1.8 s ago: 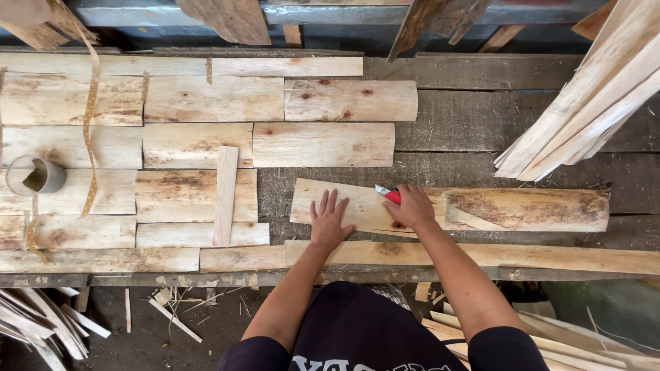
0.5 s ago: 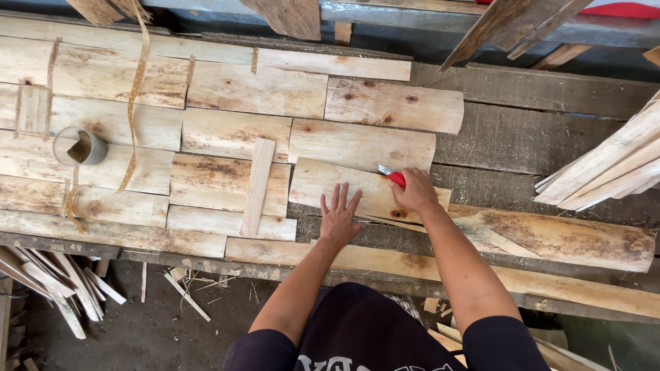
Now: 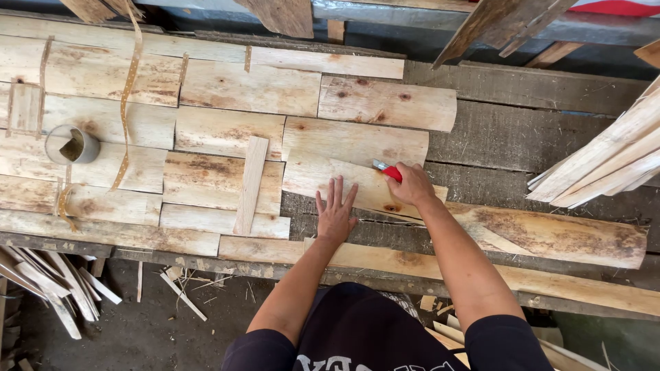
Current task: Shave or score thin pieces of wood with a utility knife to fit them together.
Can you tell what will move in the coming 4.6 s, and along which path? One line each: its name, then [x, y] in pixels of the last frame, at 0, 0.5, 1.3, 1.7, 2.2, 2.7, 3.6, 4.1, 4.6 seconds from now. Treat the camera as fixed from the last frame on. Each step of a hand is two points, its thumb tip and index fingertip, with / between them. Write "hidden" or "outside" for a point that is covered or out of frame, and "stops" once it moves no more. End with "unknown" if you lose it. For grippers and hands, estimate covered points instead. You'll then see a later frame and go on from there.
red utility knife: [391, 172] [387, 172] [403, 167] [438, 199] [443, 201] [436, 190] [441, 189] [441, 186] [445, 194]
right hand: [386, 180]/[396, 175] [383, 179]/[393, 176] [397, 175]/[407, 168] [432, 204]/[449, 187] [438, 207]/[450, 191] [425, 195]/[433, 193] [430, 192]/[437, 189] stops

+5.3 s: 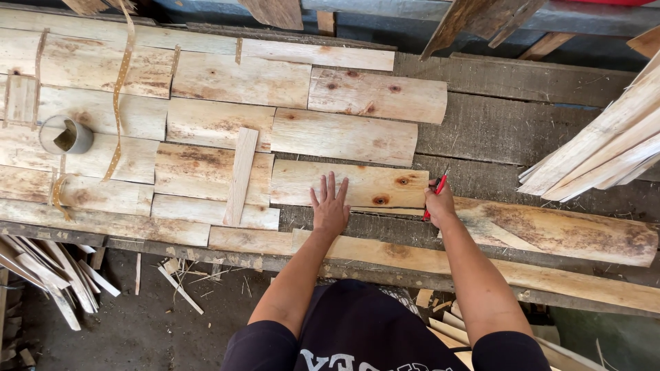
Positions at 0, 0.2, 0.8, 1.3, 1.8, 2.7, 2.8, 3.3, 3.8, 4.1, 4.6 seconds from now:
red utility knife: [439, 188] [442, 188] [440, 184] [439, 185] [438, 183] [425, 185] [419, 187] [392, 194] [376, 203] [338, 210] [308, 223]
long narrow tan veneer strip: [487, 269] [487, 269] [487, 269] [487, 269] [487, 269] [487, 269] [487, 269] [487, 269] [487, 269] [487, 269] [465, 258]
left hand: [348, 206]/[345, 177] [347, 207]/[345, 177] [347, 207]/[344, 177] [347, 207]/[343, 177] [347, 208]/[344, 177] [346, 208]/[341, 178] [344, 208]/[341, 178] [344, 210]/[339, 186] [319, 217]/[316, 199] [270, 228]/[271, 215] [278, 249]/[279, 223]
right hand: [425, 188]/[430, 182] [429, 188]/[434, 183] [427, 186]/[431, 180] [427, 186]/[431, 181] [428, 186]/[431, 180] [423, 186]/[425, 178] [415, 187]/[418, 180] [388, 197]/[389, 192] [370, 206]/[370, 199] [333, 213]/[333, 206] [291, 247]/[312, 220]

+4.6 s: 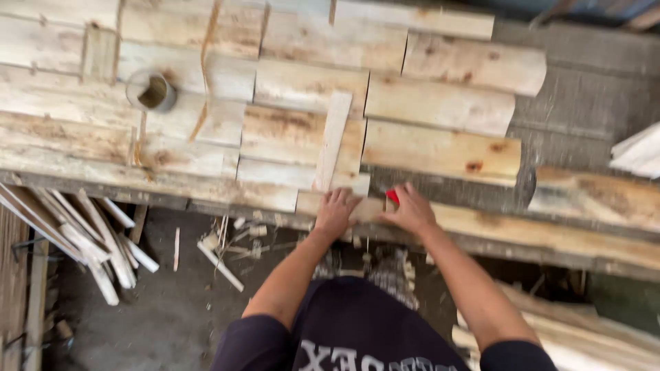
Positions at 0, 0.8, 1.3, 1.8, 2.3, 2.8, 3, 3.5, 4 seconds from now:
red utility knife: [392, 196] [402, 195] [408, 197] [402, 207] [402, 208] [399, 204] [383, 194] [364, 185] [362, 186]
long narrow tan veneer strip: [541, 233] [585, 242] [580, 221] [572, 219] stops
left hand: [358, 221]/[359, 196] [352, 222]/[354, 199] [353, 222]/[356, 197] [353, 219]/[357, 194] [350, 214]/[352, 194] [348, 211]/[348, 180] [348, 213]/[348, 178] [346, 213]/[347, 175] [341, 205]/[345, 176]
right hand: [376, 218]/[395, 193] [399, 217]/[403, 189] [408, 199]/[409, 190] [401, 218]/[406, 206] [402, 217]/[406, 206] [398, 216]/[404, 205] [384, 202]/[384, 189] [366, 194]/[365, 174] [365, 195]/[364, 174]

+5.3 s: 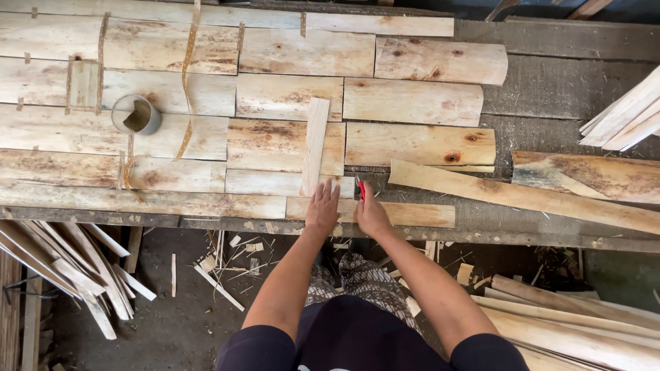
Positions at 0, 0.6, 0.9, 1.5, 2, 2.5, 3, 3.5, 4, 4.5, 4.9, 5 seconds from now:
red utility knife: [362, 190] [346, 192] [345, 190] [345, 190] [344, 191] [344, 191] [344, 191] [343, 194] [343, 197] [343, 202] stops
right hand: [360, 199]/[366, 181] [344, 206]/[354, 183] [340, 208]/[353, 182] [340, 206]/[349, 200] [339, 206]/[348, 199] [339, 206]/[347, 200] [338, 210]/[347, 199] [337, 213]/[349, 200] [335, 211]/[348, 206] [336, 218]/[346, 211] stops

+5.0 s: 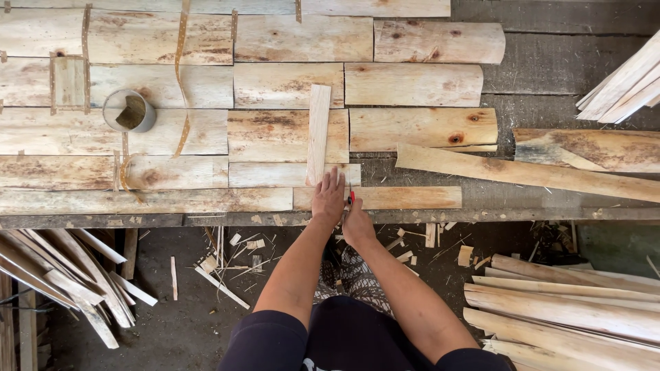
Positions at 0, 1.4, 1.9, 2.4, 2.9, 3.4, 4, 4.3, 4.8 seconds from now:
red utility knife: [352, 196] [353, 177] [352, 177] [352, 177] [351, 177] [351, 186] [353, 193] [353, 195] [360, 183]
right hand: [346, 212]/[355, 204] [350, 189]/[358, 184] [348, 189]/[358, 183] [347, 188]/[358, 183] [348, 191]/[357, 184] [346, 203]/[359, 189] [348, 209]/[361, 200] [351, 220]/[350, 200] [357, 194]/[365, 194]

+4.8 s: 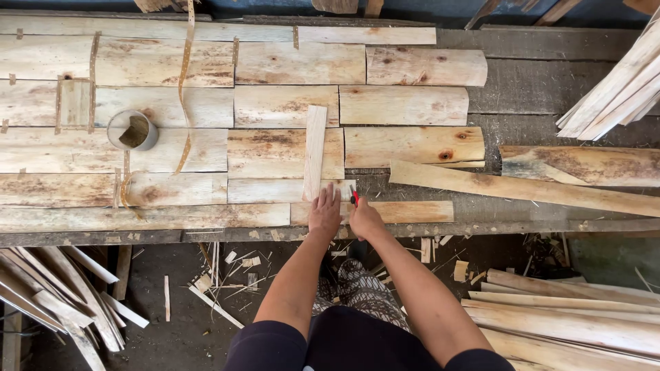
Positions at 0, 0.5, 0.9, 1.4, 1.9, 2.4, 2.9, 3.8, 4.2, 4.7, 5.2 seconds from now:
red utility knife: [355, 198] [348, 192] [348, 191] [348, 189] [346, 192] [346, 199] [347, 203] [348, 210] [350, 207] [348, 190] [348, 191]
right hand: [352, 209]/[360, 208] [346, 203]/[353, 201] [347, 202]/[354, 199] [346, 203]/[355, 198] [343, 205]/[355, 196] [345, 214]/[356, 202] [345, 220]/[358, 205] [345, 225]/[357, 216] [353, 223]/[360, 218] [346, 204]/[354, 201] [346, 202]/[353, 201]

